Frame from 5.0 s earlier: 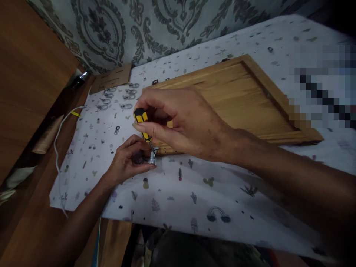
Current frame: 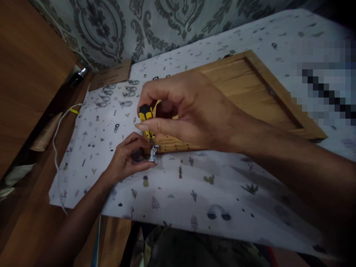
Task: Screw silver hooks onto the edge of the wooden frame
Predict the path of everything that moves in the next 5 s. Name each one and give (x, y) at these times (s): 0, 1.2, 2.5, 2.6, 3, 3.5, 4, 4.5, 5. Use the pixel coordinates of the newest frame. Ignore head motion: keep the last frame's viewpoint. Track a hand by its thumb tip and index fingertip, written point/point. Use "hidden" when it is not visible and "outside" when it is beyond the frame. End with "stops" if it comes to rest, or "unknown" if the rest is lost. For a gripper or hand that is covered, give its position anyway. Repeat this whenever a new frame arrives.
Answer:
yellow and black screwdriver: (147, 122) (145, 123) (145, 123) (144, 124) (144, 124) (141, 133) (148, 119) (148, 122) (148, 123)
right hand: (139, 122)/(145, 120) (141, 120)/(134, 119) (136, 118)/(130, 115) (134, 120)/(128, 116) (134, 121)/(130, 116) (127, 135)/(140, 131) (127, 118)/(144, 115) (134, 120)/(148, 115) (133, 124)/(146, 118)

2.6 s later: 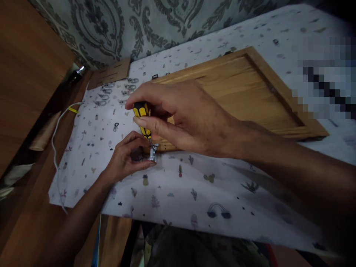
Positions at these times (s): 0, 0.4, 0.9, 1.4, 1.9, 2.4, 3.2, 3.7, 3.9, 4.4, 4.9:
yellow and black screwdriver: (144, 122) (144, 123) (141, 131) (147, 117) (147, 120) (147, 121) (146, 123) (145, 123) (144, 123) (144, 123) (146, 119)
right hand: (133, 118)/(127, 114) (133, 120)/(128, 114) (126, 133)/(139, 129) (126, 116)/(143, 113) (132, 118)/(147, 113) (132, 122)/(145, 116) (132, 121)/(149, 121) (138, 120)/(135, 118) (138, 121)/(139, 120) (131, 119)/(146, 121) (132, 114)/(144, 116)

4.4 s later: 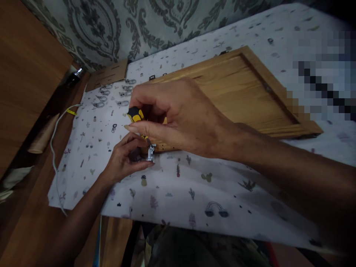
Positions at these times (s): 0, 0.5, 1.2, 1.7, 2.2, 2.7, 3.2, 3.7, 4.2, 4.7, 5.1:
yellow and black screwdriver: (140, 124) (141, 120) (141, 121) (137, 129) (137, 128) (138, 119) (143, 117) (141, 122) (140, 125) (140, 125) (145, 122)
right hand: (126, 120)/(141, 122) (127, 115)/(139, 117) (128, 116)/(140, 117) (120, 131)/(142, 126) (127, 127)/(134, 127) (121, 111)/(138, 116) (130, 111)/(144, 114) (126, 122)/(145, 123) (122, 126)/(135, 121) (133, 126)/(154, 128) (131, 124)/(135, 121)

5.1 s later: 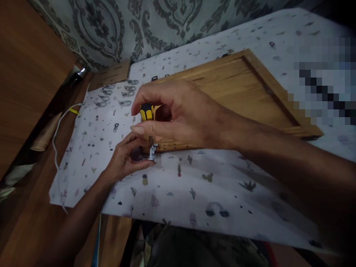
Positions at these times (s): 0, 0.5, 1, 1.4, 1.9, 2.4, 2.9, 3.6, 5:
yellow and black screwdriver: (149, 121) (147, 121) (147, 120) (147, 118) (146, 121) (145, 128) (139, 128) (142, 116) (142, 119)
right hand: (135, 123)/(138, 120) (132, 123)/(145, 125) (131, 121)/(146, 125) (131, 117)/(146, 122) (131, 120)/(147, 125) (123, 132)/(150, 132) (132, 130)/(154, 130) (135, 117)/(158, 122) (141, 123)/(156, 125)

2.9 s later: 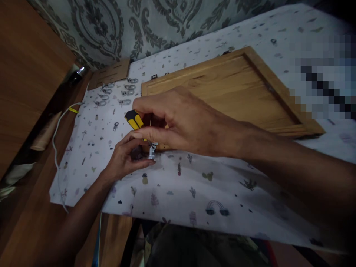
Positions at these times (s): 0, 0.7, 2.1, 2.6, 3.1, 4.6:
yellow and black screwdriver: (139, 126) (141, 114) (141, 117) (140, 121) stops
right hand: (131, 129)/(153, 129) (134, 116)/(158, 120) (140, 121)/(155, 124) (135, 126)/(150, 126) (130, 126)/(128, 116) (127, 123)/(138, 123)

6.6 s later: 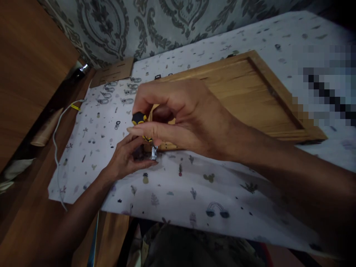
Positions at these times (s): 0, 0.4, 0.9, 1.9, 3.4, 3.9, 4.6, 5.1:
yellow and black screwdriver: (143, 127) (142, 125) (142, 128) (148, 117) (144, 123) (148, 114) (146, 121) (140, 128)
right hand: (126, 124)/(141, 127) (132, 126)/(134, 127) (129, 134)/(135, 131) (126, 115)/(148, 117) (131, 127)/(135, 123) (127, 115)/(146, 114) (121, 121)/(147, 123) (128, 133)/(130, 127)

